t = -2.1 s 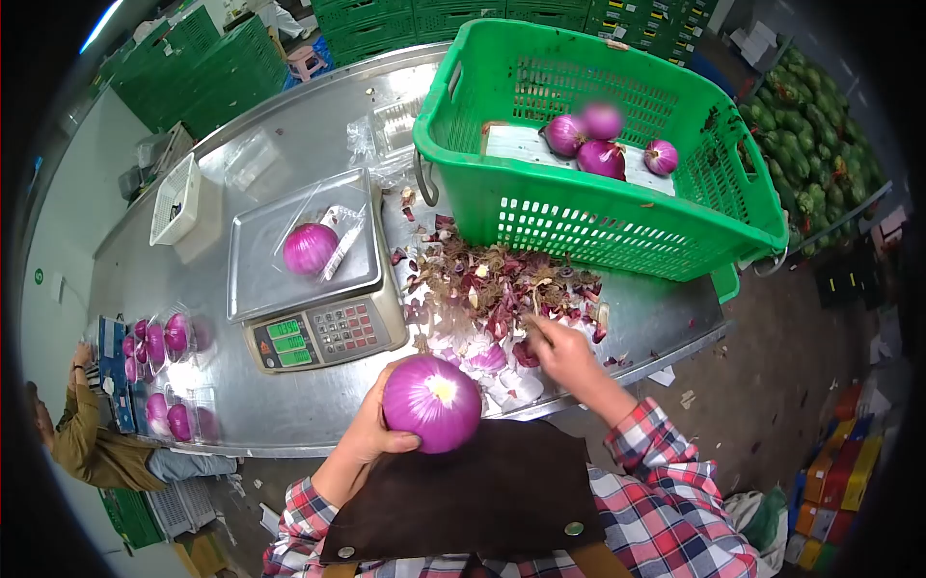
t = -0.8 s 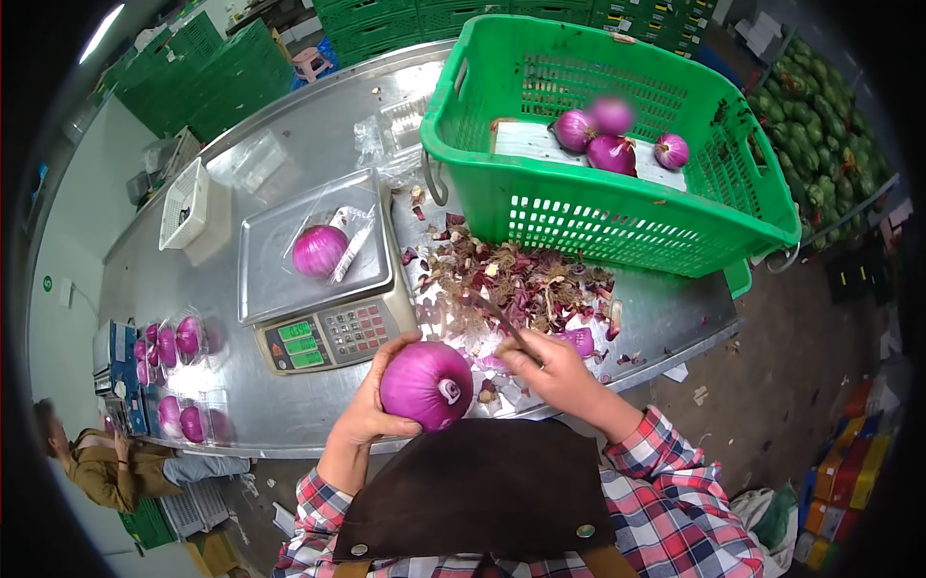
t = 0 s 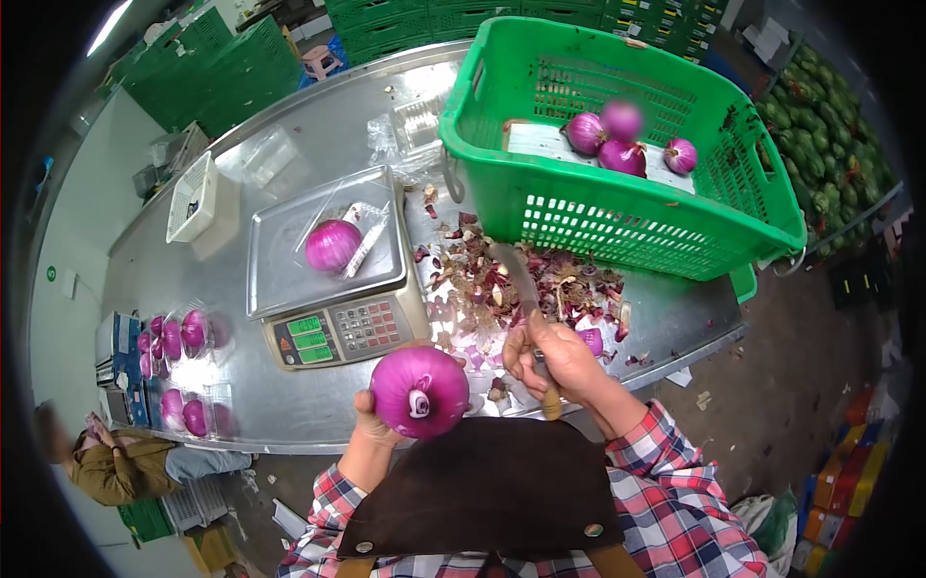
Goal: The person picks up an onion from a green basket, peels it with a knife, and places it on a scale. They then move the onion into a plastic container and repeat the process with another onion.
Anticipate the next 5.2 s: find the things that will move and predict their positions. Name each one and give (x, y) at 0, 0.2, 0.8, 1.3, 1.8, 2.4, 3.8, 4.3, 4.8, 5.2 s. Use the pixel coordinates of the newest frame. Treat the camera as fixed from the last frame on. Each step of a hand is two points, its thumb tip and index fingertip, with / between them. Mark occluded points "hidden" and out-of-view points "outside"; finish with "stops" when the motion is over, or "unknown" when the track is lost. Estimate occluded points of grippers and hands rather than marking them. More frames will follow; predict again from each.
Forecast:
large red onion: (420, 392) (417, 381) (407, 377) (416, 373) (417, 353) (415, 351) (417, 350) (424, 356) (414, 333) (416, 359)
curved knife with wooden handle: (532, 321) (520, 347) (467, 352) (481, 366) (485, 400) (481, 342) (492, 334) (489, 346) (485, 409) (485, 338)
left hand: (364, 401)/(430, 342) (358, 392)/(418, 336) (346, 345)/(424, 330) (361, 341)/(429, 331) (360, 336)/(414, 320) (357, 342)/(409, 319) (360, 337)/(410, 315) (371, 333)/(424, 321) (361, 317)/(407, 305) (350, 332)/(422, 324)
right hand: (524, 324)/(505, 346) (521, 340)/(509, 352) (468, 354)/(477, 361) (455, 385)/(483, 375) (453, 419)/(495, 390) (448, 371)/(481, 350) (460, 365)/(487, 348) (458, 375)/(491, 354) (452, 441)/(496, 407) (459, 379)/(486, 342)

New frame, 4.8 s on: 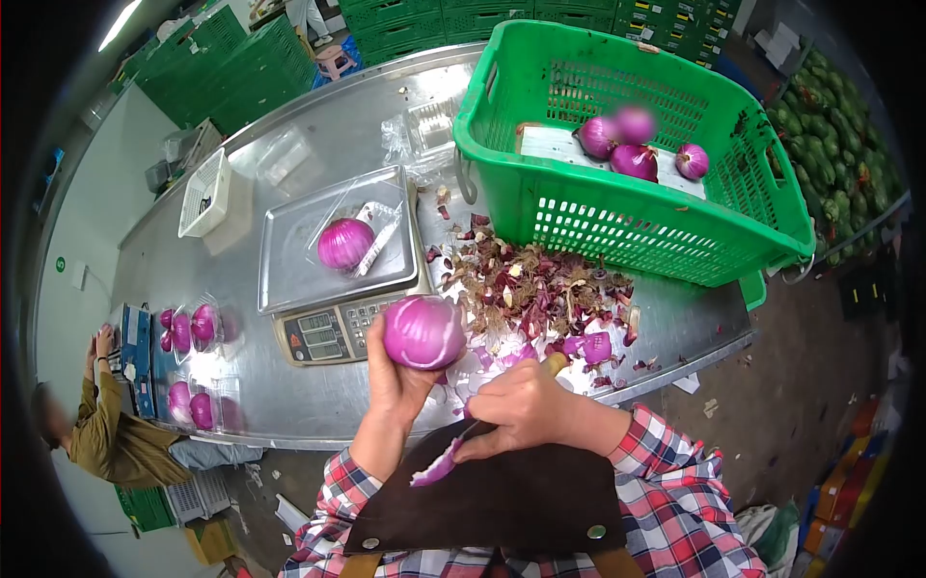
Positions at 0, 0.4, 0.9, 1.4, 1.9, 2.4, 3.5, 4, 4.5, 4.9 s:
large red onion: (424, 332) (425, 358) (417, 338) (430, 371) (432, 372) (433, 371) (432, 380) (443, 380) (425, 340) (433, 340)
curved knife with wooden handle: (492, 409) (494, 339) (496, 417) (494, 344) (496, 349) (494, 347) (490, 346) (507, 354) (488, 394) (485, 335)
left hand: (372, 315)/(418, 305) (360, 329)/(432, 323) (370, 316)/(422, 308) (369, 332)/(439, 333) (396, 330)/(440, 335) (403, 329)/(440, 337) (404, 329)/(453, 345) (404, 331)/(465, 346) (382, 314)/(436, 313) (386, 318)/(439, 313)
right hand: (458, 440)/(503, 407) (467, 378)/(495, 343) (471, 441)/(504, 399) (470, 385)/(490, 349) (471, 390)/(494, 356) (471, 388)/(500, 351) (472, 392)/(504, 349) (482, 387)/(522, 357) (474, 431)/(504, 389) (456, 363)/(489, 341)

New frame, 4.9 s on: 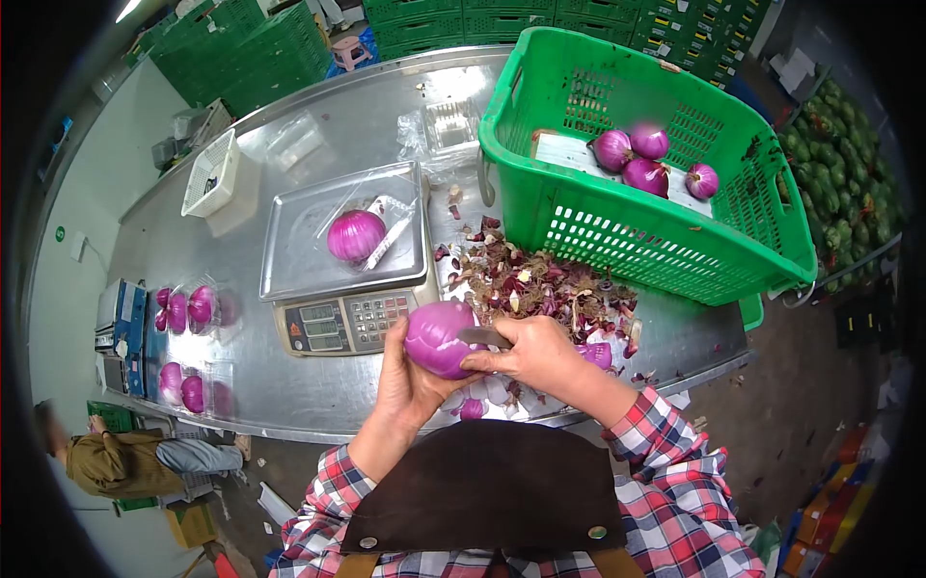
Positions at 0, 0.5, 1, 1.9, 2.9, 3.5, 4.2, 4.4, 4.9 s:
large red onion: (444, 340) (440, 332) (446, 375) (456, 342) (447, 331) (440, 362) (453, 357) (429, 327) (437, 336)
curved knife with wooden handle: (496, 338) (500, 336) (506, 347) (519, 412) (496, 370) (501, 337) (513, 351) (502, 412) (490, 347)
left hand: (398, 314)/(450, 313) (393, 307)/(438, 305) (423, 320)/(467, 342) (414, 311)/(447, 310) (411, 311)/(438, 304) (406, 317)/(458, 327) (422, 320)/(458, 320) (393, 304)/(439, 308) (390, 308)/(430, 305)
right hand: (466, 364)/(498, 344) (477, 386)/(511, 349) (489, 384)/(521, 350) (501, 421)/(553, 393) (474, 399)/(504, 370) (480, 374)/(515, 341) (494, 380)/(535, 358) (488, 432)/(509, 395) (459, 382)/(484, 354)

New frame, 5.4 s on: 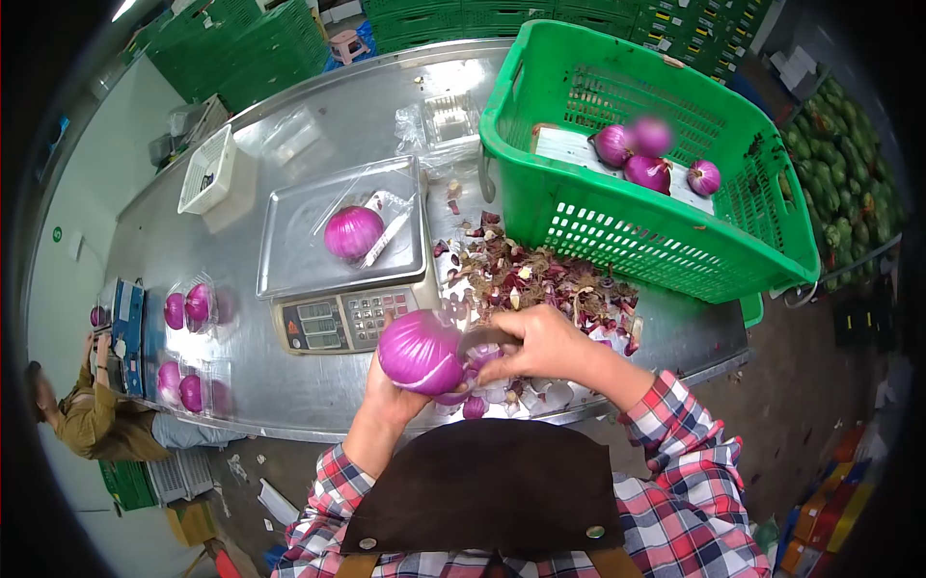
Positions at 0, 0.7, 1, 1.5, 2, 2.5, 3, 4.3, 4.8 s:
large red onion: (421, 353) (429, 326) (437, 337) (429, 324) (439, 331) (423, 308) (414, 323) (376, 182) (372, 183)
curved knife with wooden handle: (499, 335) (495, 433) (503, 320) (492, 414) (519, 324) (479, 396) (525, 337) (376, 182) (356, 193)
left hand: (377, 316)/(429, 313) (382, 307)/(439, 301) (382, 313)/(447, 308) (377, 312)/(433, 301) (435, 341)/(415, 294) (373, 297)/(421, 287) (364, 303)/(424, 305) (364, 249)/(330, 216) (360, 256)/(326, 222)
right hand: (479, 385)/(497, 349) (473, 450)/(510, 414) (473, 364)/(491, 331) (469, 434)/(493, 397) (474, 343)/(481, 298) (456, 404)/(464, 375) (503, 368)/(503, 348) (371, 206)/(382, 162) (360, 200)/(362, 183)

